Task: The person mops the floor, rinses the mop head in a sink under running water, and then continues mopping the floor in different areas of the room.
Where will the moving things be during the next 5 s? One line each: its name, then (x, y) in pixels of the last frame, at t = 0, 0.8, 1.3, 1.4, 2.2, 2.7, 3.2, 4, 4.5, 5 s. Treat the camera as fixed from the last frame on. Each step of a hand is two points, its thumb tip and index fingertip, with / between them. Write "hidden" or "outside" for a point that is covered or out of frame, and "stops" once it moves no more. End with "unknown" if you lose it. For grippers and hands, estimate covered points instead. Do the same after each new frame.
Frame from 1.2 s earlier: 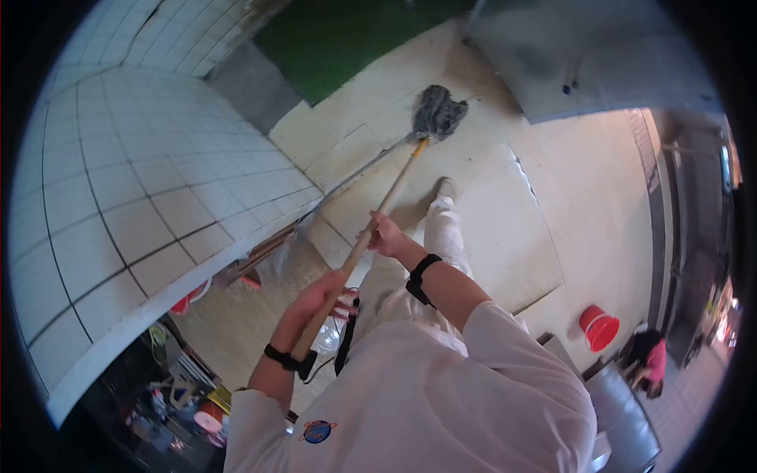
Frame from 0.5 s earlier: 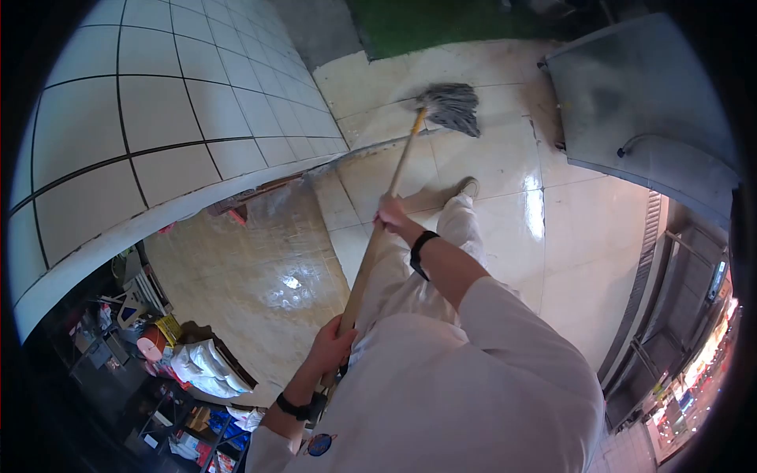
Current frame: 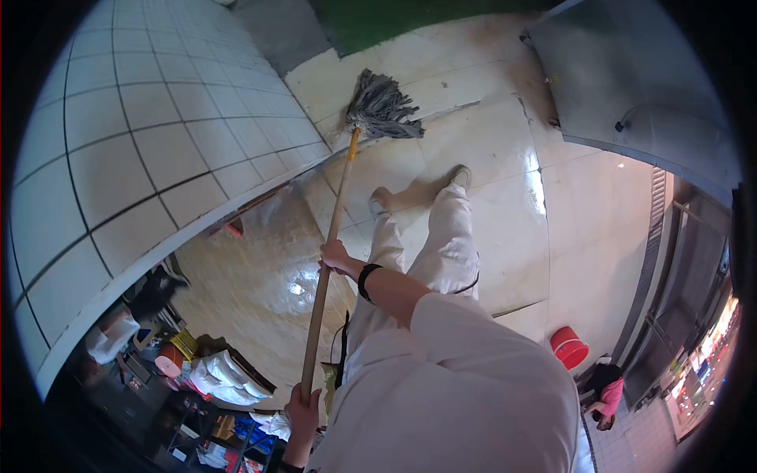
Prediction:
gray string mop with wooden handle: (342, 195) (514, 93) (454, 111) (418, 125) (336, 140) (485, 78) (525, 137) (507, 287) (507, 321) (590, 299)
left hand: (319, 394)/(306, 389) (449, 181)/(436, 180) (354, 259)/(357, 269) (330, 292)/(334, 300) (278, 329)/(270, 313) (380, 197)/(378, 174) (399, 257)/(402, 226) (406, 324)/(421, 305) (452, 357)/(452, 342) (537, 336)/(537, 330)
right hand: (321, 246)/(319, 252) (487, 105)/(485, 110) (398, 178)/(409, 159) (371, 195)/(375, 178) (299, 198)/(298, 199) (440, 98)/(438, 101) (459, 136)/(454, 141) (454, 245)/(449, 244) (479, 299)/(474, 296) (567, 289)/(561, 289)

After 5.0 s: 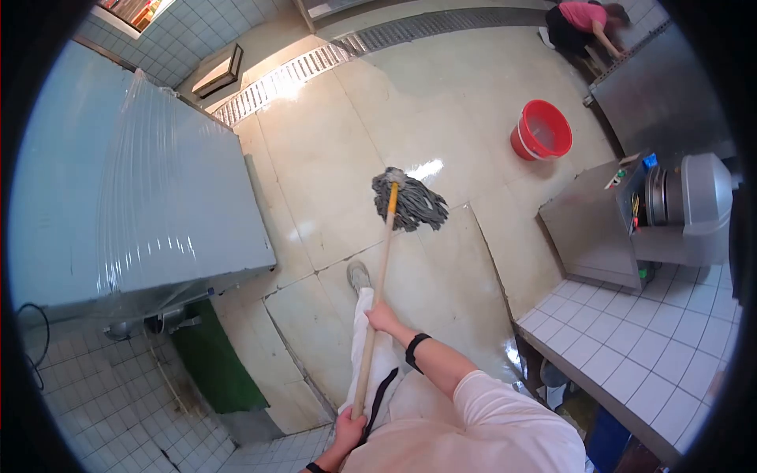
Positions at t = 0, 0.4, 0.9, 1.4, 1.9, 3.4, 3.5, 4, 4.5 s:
gray string mop with wooden handle: (384, 253) (341, 143) (361, 46) (374, 59) (346, 128) (427, 366) (440, 371) (428, 321) (401, 363)
left hand: (363, 417)/(364, 411) (311, 269)/(308, 258) (355, 92)/(349, 89) (335, 142)/(328, 121) (259, 231)/(266, 210) (404, 382)/(400, 382) (421, 382)/(417, 380) (418, 330)/(411, 329) (417, 363)/(419, 361)
right hand: (368, 310)/(378, 304) (364, 204)/(367, 196) (506, 320)/(502, 322) (529, 287)/(524, 280) (452, 388)/(451, 381) outside outside outside outside

